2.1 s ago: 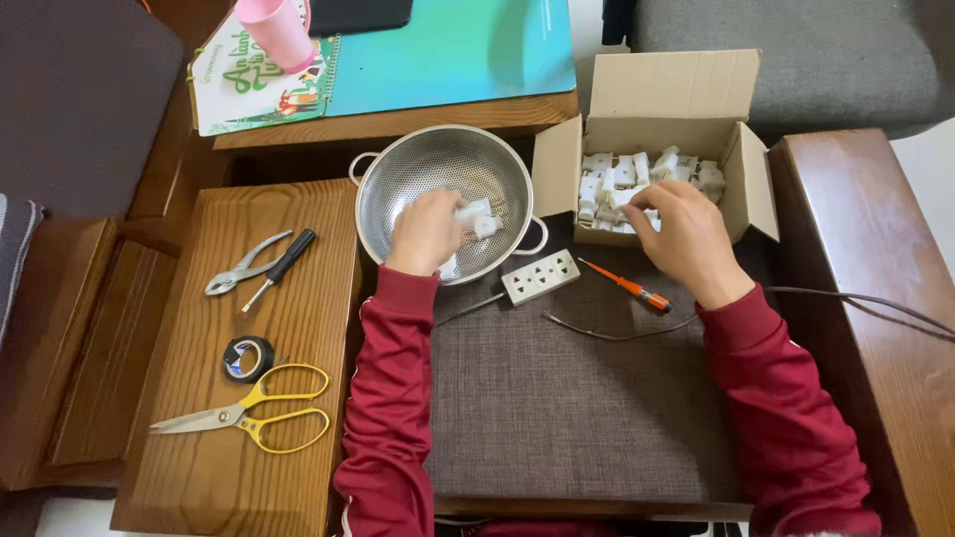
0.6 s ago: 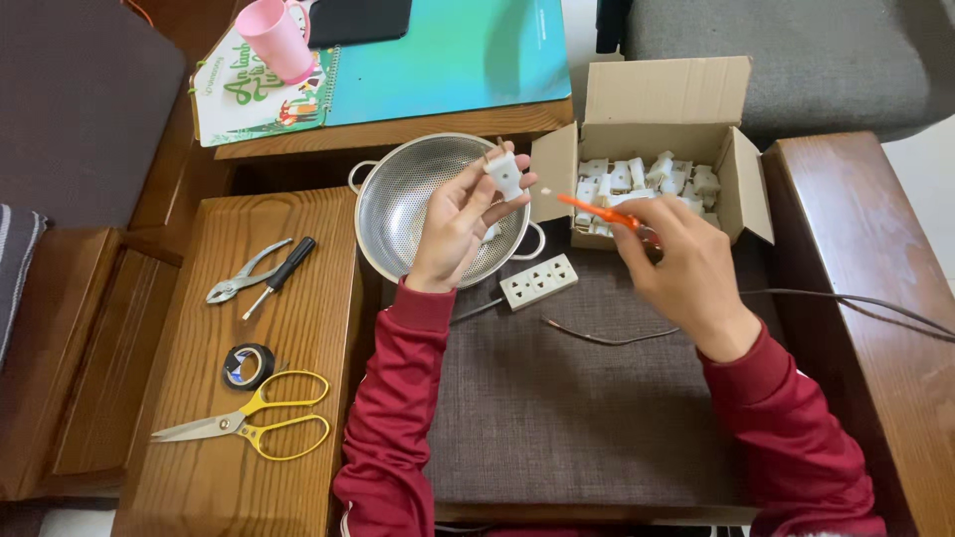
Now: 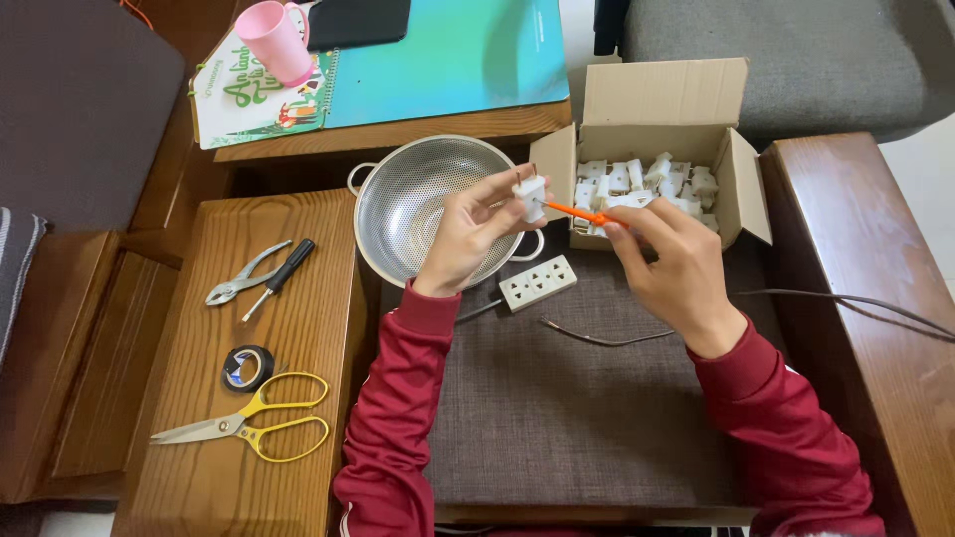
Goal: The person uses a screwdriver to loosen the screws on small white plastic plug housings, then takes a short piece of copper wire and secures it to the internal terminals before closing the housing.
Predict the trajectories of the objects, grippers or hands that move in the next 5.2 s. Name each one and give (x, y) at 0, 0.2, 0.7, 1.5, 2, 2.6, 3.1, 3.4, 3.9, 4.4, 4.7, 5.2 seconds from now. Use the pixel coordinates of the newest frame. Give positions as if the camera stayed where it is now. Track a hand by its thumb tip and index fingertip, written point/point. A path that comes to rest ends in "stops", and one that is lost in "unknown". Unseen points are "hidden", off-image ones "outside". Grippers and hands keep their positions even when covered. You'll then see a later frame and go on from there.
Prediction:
orange screwdriver: (594, 218) (595, 218) (596, 219) (606, 223) (614, 223) (615, 218) stops
left hand: (526, 206)/(530, 163) (528, 204)/(533, 163) (531, 202)/(534, 161) (535, 211)/(529, 168) (543, 215)/(537, 176) (545, 211)/(537, 171) (544, 212)/(540, 174) (540, 208)/(536, 172) (543, 211)/(541, 180) (529, 198)/(536, 162) stops
right hand: (608, 222)/(605, 216) (608, 221)/(608, 214) (609, 223)/(607, 218) (607, 226)/(598, 217) (617, 229)/(613, 216) (613, 223)/(612, 210) (637, 200)/(626, 192) (628, 213)/(623, 214) (627, 211)/(625, 204) (626, 213)/(629, 200) (625, 220)/(630, 210) (636, 210)/(627, 211)

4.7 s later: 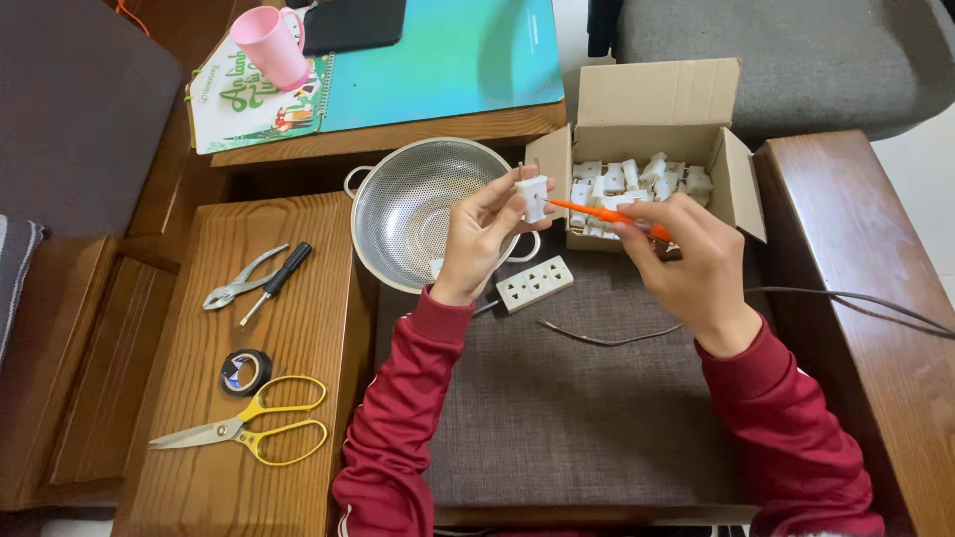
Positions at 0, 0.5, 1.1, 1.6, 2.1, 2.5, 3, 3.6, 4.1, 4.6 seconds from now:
orange screwdriver: (610, 216) (613, 215) (595, 219) (597, 217) (602, 208) (610, 201) (609, 204) (601, 213) (589, 224) (586, 225)
white two-pin plug: (533, 197) (534, 197) (526, 197) (525, 197) (485, 192) (428, 240) hidden hidden hidden (431, 248)
white plug housing half: (437, 268) (437, 268) (437, 268) (437, 268) (437, 268) (437, 268) (443, 283) (482, 192) (508, 205) (512, 200)
left hand: (523, 199)/(531, 164) (528, 201)/(531, 165) (526, 208)/(521, 174) (531, 209)/(527, 175) (495, 205)/(499, 178) (423, 239)/(433, 223) (467, 278)/(453, 262) (482, 184)/(497, 156) (512, 198)/(517, 165) (524, 205)/(520, 172)
right hand: (619, 220)/(623, 210) (630, 211)/(621, 211) (611, 221)/(601, 227) (600, 224)/(605, 210) (603, 216)/(610, 200) (617, 206)/(618, 195) (613, 209)/(615, 197) (605, 219)/(605, 207) (598, 228)/(598, 219) (606, 228)/(599, 223)

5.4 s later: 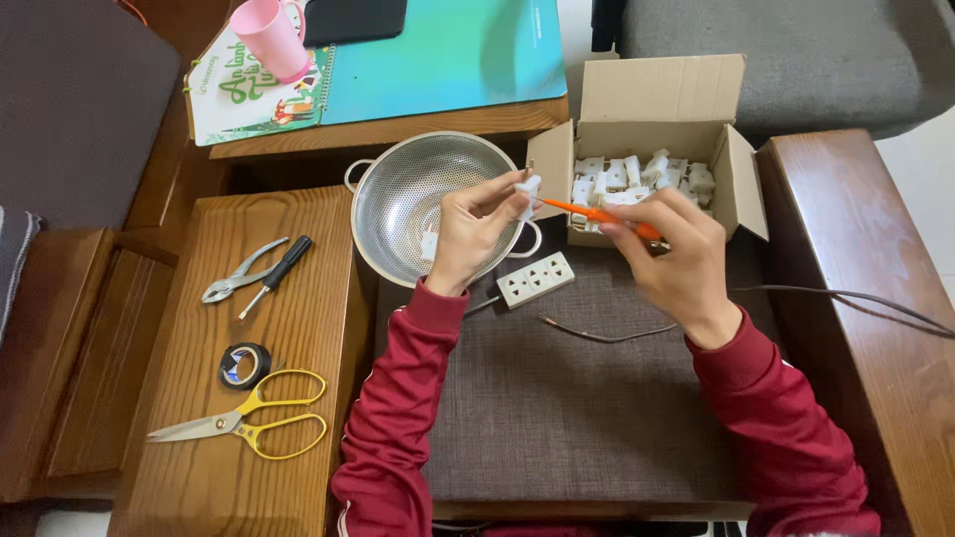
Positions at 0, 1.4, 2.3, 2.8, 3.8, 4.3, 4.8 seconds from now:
orange screwdriver: (601, 216) (647, 228) (669, 244) (655, 250) hidden hidden hidden
white plug housing half: (528, 194) (578, 232) (609, 286) (596, 251) (600, 259) (600, 274) (600, 274)
white plug housing half: hidden hidden hidden hidden hidden (617, 265) (627, 283)
left hand: (533, 200)/(528, 167) (575, 227)/(584, 209) (610, 298)/(615, 278) (597, 249)/(603, 233) (607, 258)/(598, 243) (604, 267)/(603, 252) (602, 296)/(613, 292)
right hand: (600, 220)/(605, 209) (666, 220)/(670, 217) (680, 230)/(683, 235) (662, 243)/(675, 257) (603, 277)/(597, 248) (613, 270)/(604, 256) (619, 285)/(619, 287)

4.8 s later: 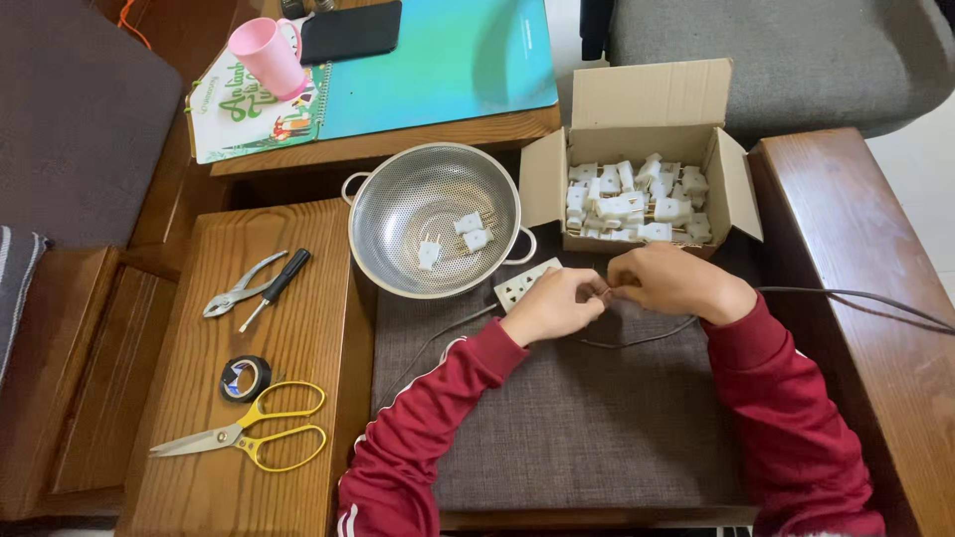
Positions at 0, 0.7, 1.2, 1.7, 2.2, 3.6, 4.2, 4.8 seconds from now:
orange screwdriver: hidden hidden hidden hidden hidden (631, 270) (623, 191) (611, 220)
white plug housing half: (594, 279) (594, 279) (581, 323) (585, 333) stops
white plug housing half: (621, 287) (635, 311) stops
brass plug pin: hidden hidden (611, 268) (605, 256) (590, 247) (576, 229) (525, 195) (536, 204)
left hand: (598, 302)/(609, 298) (592, 268)/(597, 257) (585, 315)/(583, 311) (599, 284)/(597, 273) (589, 244)/(595, 239) (572, 232)/(575, 211) (525, 206)/(526, 181) (533, 208)/(534, 182)
right hand: (615, 290)/(615, 293) (617, 275)/(622, 278) (614, 252)/(613, 256) (616, 261)/(617, 268) (597, 258)/(598, 259) (647, 278)/(653, 276) (637, 202)/(621, 181) (617, 214)/(615, 210)

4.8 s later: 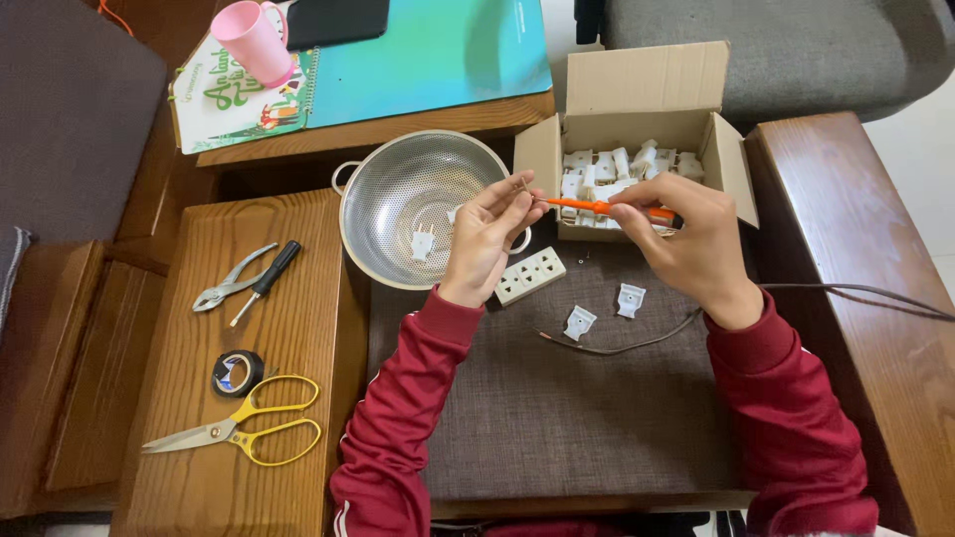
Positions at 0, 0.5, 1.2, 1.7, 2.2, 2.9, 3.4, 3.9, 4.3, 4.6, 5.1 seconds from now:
orange screwdriver: (606, 209) (615, 207) (616, 203) (615, 202) (613, 207) (618, 205) (627, 202) (629, 202) (633, 202) (632, 206) (641, 198)
brass plug pin: (530, 192) (535, 196) (537, 195) (538, 195) (537, 196) (541, 202) (546, 204) (551, 208) (555, 211) (557, 213) (565, 216)
left hand: (527, 197)/(527, 170) (532, 199)/(532, 173) (533, 198)/(532, 172) (535, 197)/(534, 172) (533, 198)/(532, 178) (536, 200)/(536, 182) (540, 201)/(541, 185) (545, 205)/(544, 189) (549, 209)/(548, 192) (553, 212)/(549, 196) (559, 219)/(555, 186)
right hand: (612, 203)/(610, 198) (624, 194)/(622, 194) (619, 195)/(620, 193) (618, 192)/(617, 188) (629, 195)/(620, 199) (618, 203)/(622, 175) (648, 191)/(655, 173) (640, 195)/(652, 176) (650, 187)/(658, 182) (643, 193)/(654, 184) (657, 184)/(665, 166)

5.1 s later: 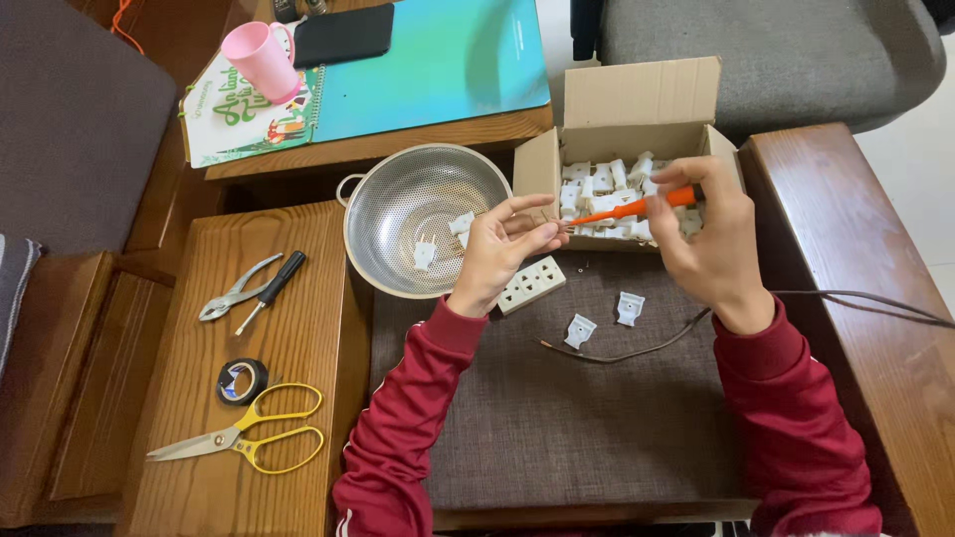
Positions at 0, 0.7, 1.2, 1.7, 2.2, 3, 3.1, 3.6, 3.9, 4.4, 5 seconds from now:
orange screwdriver: (636, 207) (643, 213) (641, 209) (649, 181) (640, 150) (644, 273) (640, 271) hidden hidden hidden hidden
brass plug pin: (563, 225) (567, 228) (566, 229) (542, 213) (549, 216) (567, 267) (570, 276) (582, 308) stops
left hand: (557, 228)/(553, 197) (570, 235)/(569, 207) (564, 235)/(563, 207) (529, 213)/(533, 199) (538, 215)/(541, 204) (600, 298)/(607, 294) (600, 294)/(606, 290) (556, 222)/(565, 210) (554, 220)/(564, 212) (556, 229)/(567, 227) (560, 227)/(574, 221)
right hand: (651, 193)/(658, 176) (655, 190)/(672, 168) (657, 191)/(666, 173) (673, 181)/(679, 185) (653, 184)/(650, 149) (664, 286)/(673, 271) (663, 273)/(670, 272) (582, 237)/(577, 216) (570, 233)/(557, 223) (565, 233)/(561, 227) (569, 234)/(567, 228)

